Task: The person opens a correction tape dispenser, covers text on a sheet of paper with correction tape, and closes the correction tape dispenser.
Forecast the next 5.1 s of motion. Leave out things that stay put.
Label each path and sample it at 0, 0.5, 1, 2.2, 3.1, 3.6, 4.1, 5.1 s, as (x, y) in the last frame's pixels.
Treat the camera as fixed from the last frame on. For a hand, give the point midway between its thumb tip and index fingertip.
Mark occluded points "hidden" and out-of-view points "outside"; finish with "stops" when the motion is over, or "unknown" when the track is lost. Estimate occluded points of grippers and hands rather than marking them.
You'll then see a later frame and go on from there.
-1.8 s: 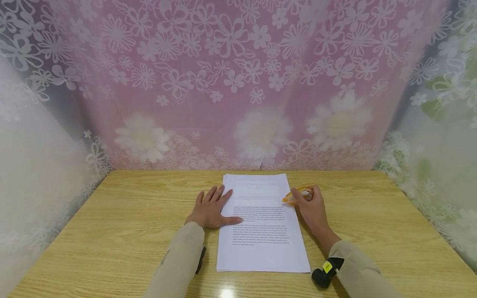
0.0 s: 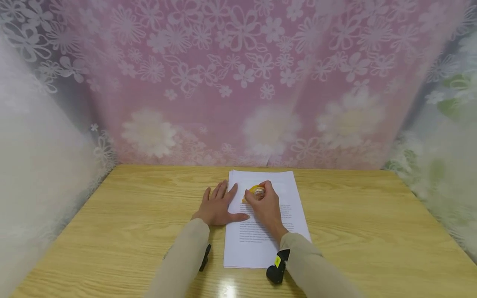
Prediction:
orange correction tape dispenser: (255, 193) (254, 194) (253, 194) (256, 194) (264, 194) (270, 195) (273, 195) (280, 195)
right hand: (256, 189) (254, 190) (254, 190) (258, 192) (266, 193) (271, 194) (275, 194) (282, 195)

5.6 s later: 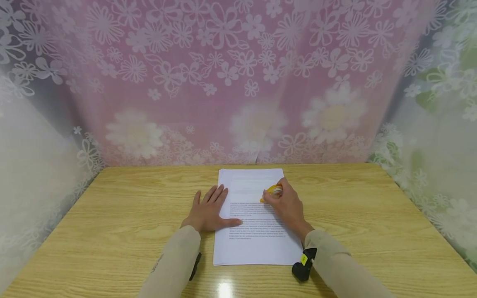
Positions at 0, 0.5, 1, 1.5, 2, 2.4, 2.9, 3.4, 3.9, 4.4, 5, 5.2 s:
orange correction tape dispenser: (273, 192) (277, 191) (279, 191) (282, 191) (285, 191) (286, 191) (290, 190) (295, 191) (304, 190) (289, 182) (249, 188) (243, 191)
right hand: (274, 191) (277, 191) (279, 190) (282, 190) (285, 190) (287, 190) (290, 190) (294, 190) (308, 184) (290, 176) (250, 183) (244, 187)

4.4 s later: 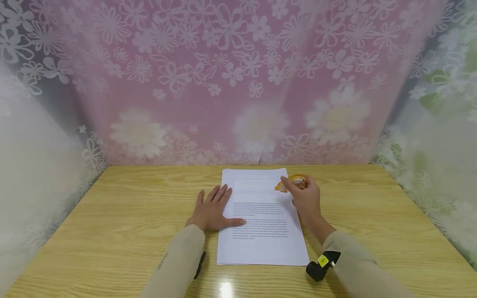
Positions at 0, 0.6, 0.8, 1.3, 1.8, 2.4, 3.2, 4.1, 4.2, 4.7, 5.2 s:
orange correction tape dispenser: (293, 183) (253, 189) (247, 191) (246, 193) (245, 193) (246, 192) (250, 192) (257, 193) (258, 192) (263, 193) (268, 193)
right hand: (293, 177) (253, 184) (248, 187) (246, 189) (246, 190) (247, 190) (252, 191) (258, 191) (259, 191) (264, 191) (268, 191)

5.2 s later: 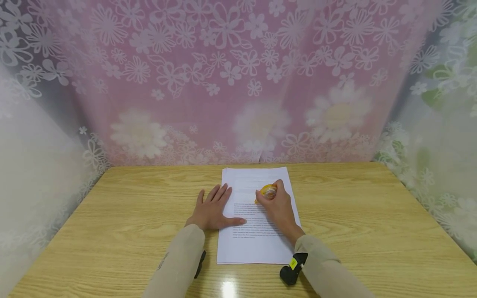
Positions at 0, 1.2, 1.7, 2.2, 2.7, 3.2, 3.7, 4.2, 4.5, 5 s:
orange correction tape dispenser: (268, 192) (277, 192) (280, 192) (283, 192) (287, 192) (291, 192) (292, 192) stops
right hand: (267, 190) (277, 191) (280, 191) (283, 191) (287, 191) (290, 191) (292, 191) stops

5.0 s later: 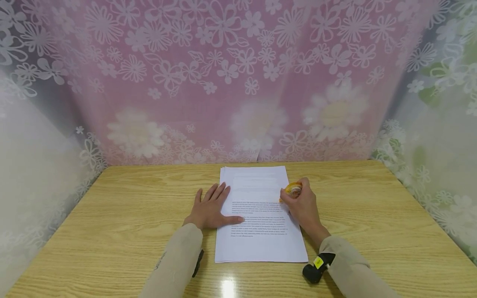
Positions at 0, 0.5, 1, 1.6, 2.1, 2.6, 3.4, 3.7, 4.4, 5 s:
orange correction tape dispenser: (292, 190) (301, 188) (296, 190) (294, 191) (294, 191) (299, 190) (249, 190) (246, 193) stops
right hand: (292, 187) (303, 183) (295, 187) (293, 187) (295, 188) (301, 183) (248, 188) stops

